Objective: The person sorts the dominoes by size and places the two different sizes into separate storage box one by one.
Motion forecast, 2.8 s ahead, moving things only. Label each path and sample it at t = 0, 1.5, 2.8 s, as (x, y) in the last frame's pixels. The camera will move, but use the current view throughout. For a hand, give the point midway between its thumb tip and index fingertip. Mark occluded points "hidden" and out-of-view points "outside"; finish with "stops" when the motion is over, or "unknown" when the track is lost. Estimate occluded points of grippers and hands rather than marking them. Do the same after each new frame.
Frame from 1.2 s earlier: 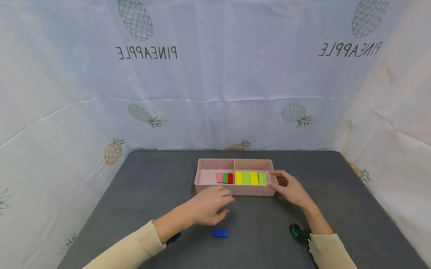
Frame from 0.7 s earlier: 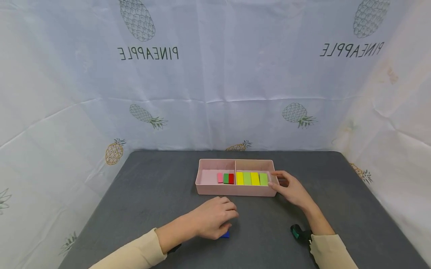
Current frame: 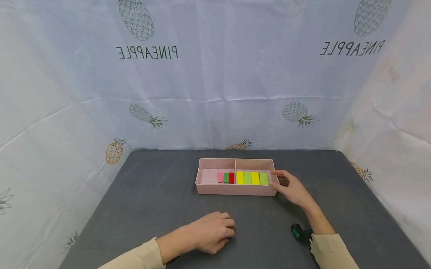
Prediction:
blue domino: hidden (211, 211) (212, 173)
left hand: (231, 244) (215, 213) (215, 174)

